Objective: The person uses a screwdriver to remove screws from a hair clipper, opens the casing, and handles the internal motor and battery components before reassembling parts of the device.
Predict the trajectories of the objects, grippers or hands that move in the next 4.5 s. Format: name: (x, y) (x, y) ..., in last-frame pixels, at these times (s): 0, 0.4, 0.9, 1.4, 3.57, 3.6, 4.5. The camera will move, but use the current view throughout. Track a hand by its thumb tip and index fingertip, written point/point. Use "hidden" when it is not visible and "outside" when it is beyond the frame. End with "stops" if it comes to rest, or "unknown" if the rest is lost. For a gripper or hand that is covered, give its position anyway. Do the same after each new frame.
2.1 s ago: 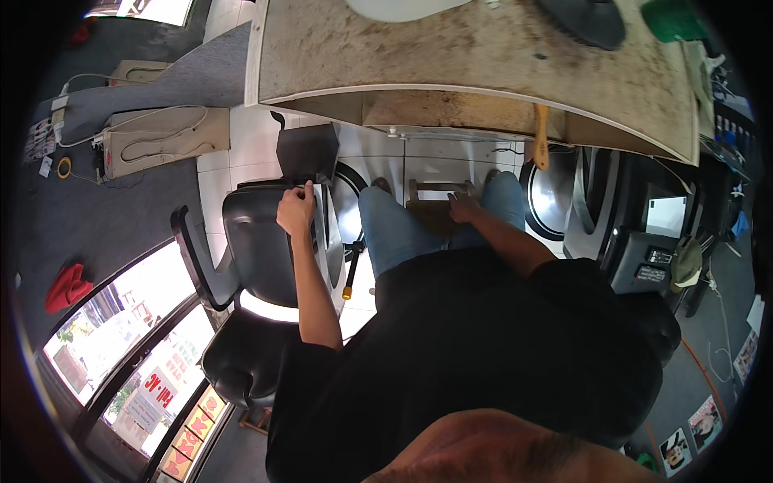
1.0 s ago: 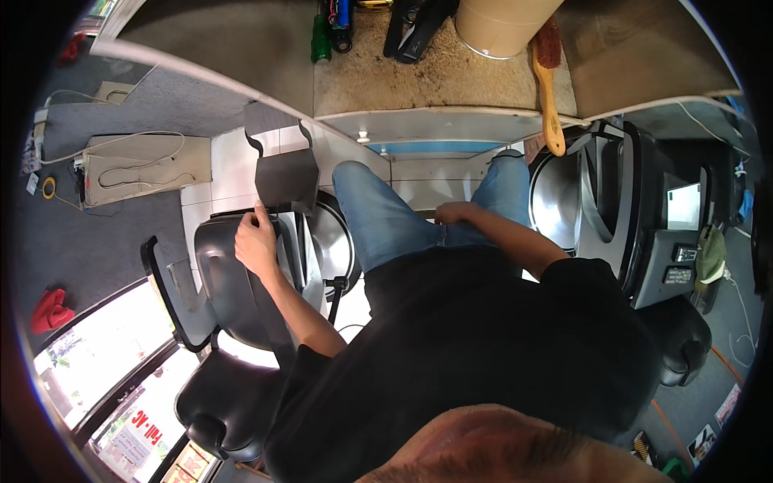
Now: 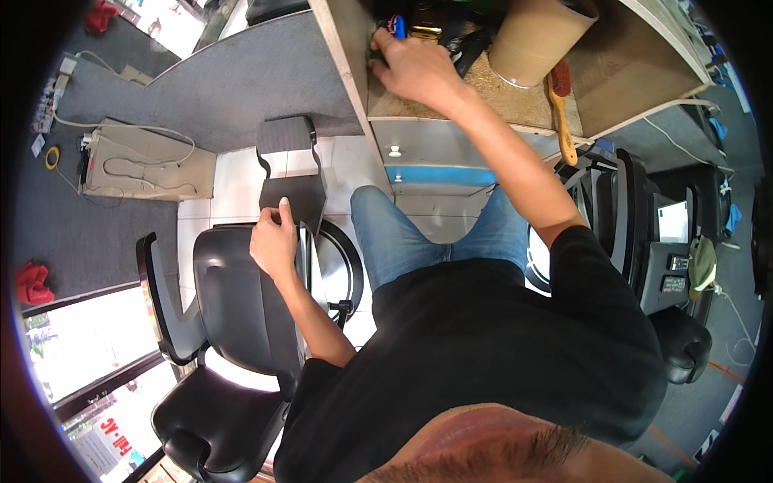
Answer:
green-handled screwdriver: (376, 43) (378, 50) (467, 60) (485, 143) (505, 116) (502, 116) (564, 70)
wooden-handled brush: (562, 111) (562, 111) (562, 111) (562, 111) (527, 63) (523, 62) (529, 66)
left hand: (285, 200)/(278, 218) (284, 199)/(276, 217) (354, 182)/(358, 172) (486, 128)/(484, 138) (517, 108)/(511, 123) (515, 107)/(510, 123) (420, 23)/(383, 8)
right hand: (377, 67)/(381, 48) (376, 74)/(384, 56) (456, 110)/(471, 99) (538, 164)/(571, 140) (532, 102)/(538, 82) (530, 99)/(537, 79) (555, 85)/(549, 82)

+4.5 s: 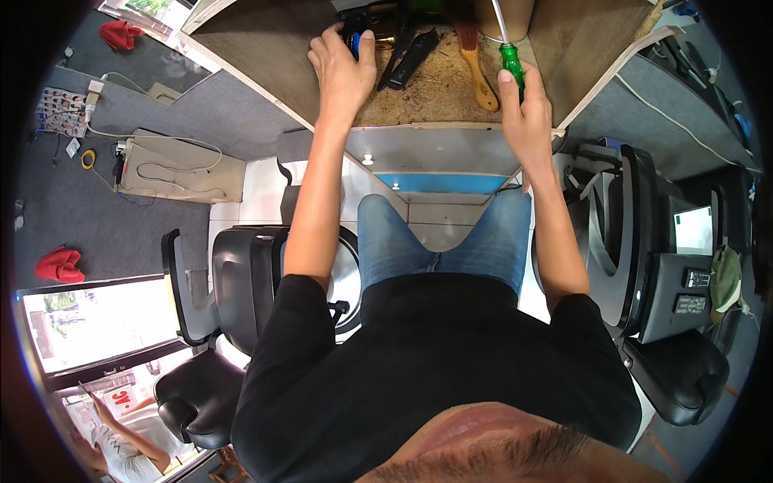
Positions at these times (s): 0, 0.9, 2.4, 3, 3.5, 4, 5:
open hair clipper with blue battery: (354, 36) (345, 31) (473, 79) (482, 78) (484, 77) (487, 72) (475, 85)
black clipper cover: (413, 59) (413, 59) (413, 59) (413, 59) (435, 46) (443, 38) (354, 44)
left hand: (369, 37)/(340, 28) (359, 53)/(328, 40) (376, 86)/(375, 72) (419, 79)/(399, 61) (442, 68)/(425, 59) (451, 59)/(432, 47) (365, 62)/(343, 59)
right hand: (504, 73)/(505, 71) (496, 75)/(508, 75) (480, 56)/(480, 72) (494, 53)/(495, 66) (495, 52)/(495, 67) (499, 51)/(501, 67) (480, 58)/(480, 71)

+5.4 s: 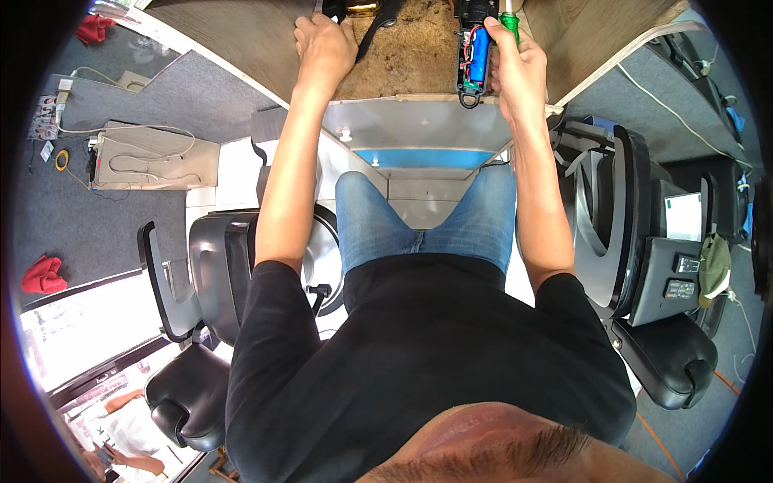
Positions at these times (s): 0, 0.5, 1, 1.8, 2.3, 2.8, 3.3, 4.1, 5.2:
green-handled screwdriver: (510, 21) (523, 36) (506, 43) (464, 21) (499, 23) (491, 30) (488, 27) (492, 30) (434, 8)
open hair clipper with blue battery: (475, 48) (494, 68) (486, 77) (442, 50) (415, 46) (400, 47) (396, 53) (388, 49) (392, 55)
left hand: (348, 23)/(321, 22) (426, 57)/(425, 37) (443, 63)/(437, 49) (431, 23)/(435, 28) (411, 16)/(415, 20) (406, 25)/(399, 20) (402, 35)/(392, 23) (380, 7)/(410, 26) (389, 16)/(408, 21)
right hand: (485, 23)/(485, 40) (501, 45)/(497, 56) (490, 51)/(490, 65) (447, 26)/(445, 44) (495, 41)/(503, 24) (500, 54)/(501, 28) (499, 43)/(499, 28) (502, 43)/(505, 30) (412, 15)/(423, 29)

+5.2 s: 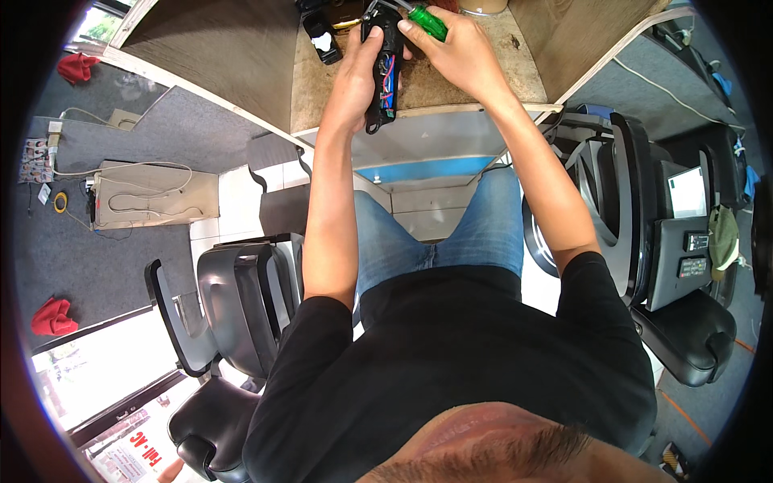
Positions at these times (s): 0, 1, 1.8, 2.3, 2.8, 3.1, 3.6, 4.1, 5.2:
green-handled screwdriver: (420, 17) (431, 20) (435, 18) (487, 85) (482, 67) (482, 88) (472, 100) (475, 101) (478, 86)
left hand: (376, 30)/(394, 33) (364, 28)/(395, 39) (346, 24)/(405, 42) (355, 34)/(394, 46) (358, 36)/(397, 47) (367, 32)/(391, 39) (378, 30)/(397, 38) stops
right hand: (399, 27)/(411, 40) (421, 33)/(432, 32) (419, 29)/(436, 19) (496, 110)/(503, 84) (511, 98)/(506, 70) (510, 108)/(511, 90) (493, 119)/(500, 101) (496, 119)/(502, 103) (498, 104)/(510, 95)

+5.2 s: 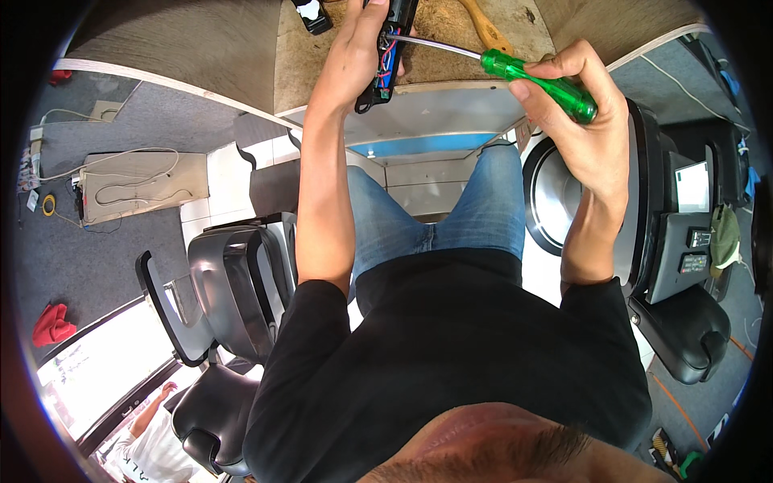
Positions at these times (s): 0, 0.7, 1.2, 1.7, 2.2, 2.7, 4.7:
green-handled screwdriver: (495, 62) (495, 60) (492, 68) (490, 58) (494, 55) (485, 61) (503, 47)
right hand: (518, 84)/(533, 76) (522, 78)/(516, 43) (513, 84)/(507, 60) (500, 78)/(479, 53) (502, 72)/(477, 38) (487, 61)/(475, 53) (496, 60)/(485, 33)

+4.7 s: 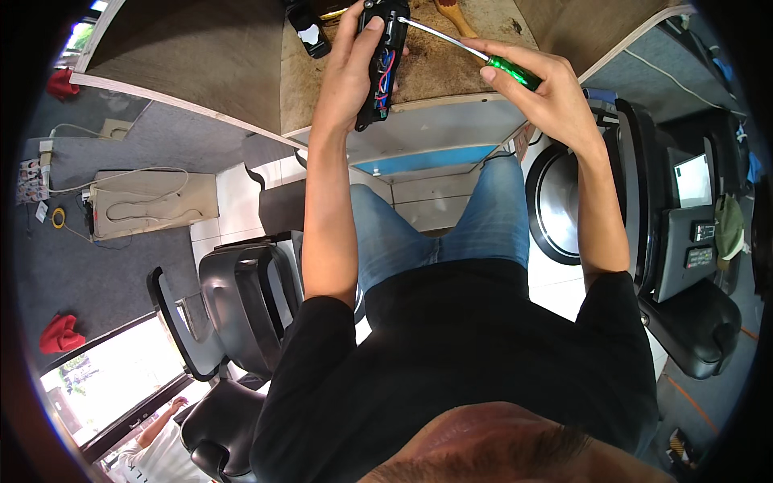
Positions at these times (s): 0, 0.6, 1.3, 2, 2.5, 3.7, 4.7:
green-handled screwdriver: (492, 60) (491, 60) (491, 59) (498, 61) (504, 50) (505, 56) (506, 60)
left hand: (372, 23)/(380, 5) (381, 27)/(383, 6) (380, 26)/(382, 6) (388, 25)/(388, 5) (396, 29)/(391, 2) stops
right hand: (486, 74)/(474, 48) (484, 75)/(470, 53) (484, 76)/(470, 54) (500, 64)/(476, 47) (511, 59)/(496, 16) (510, 70)/(512, 15) (505, 71)/(496, 25)

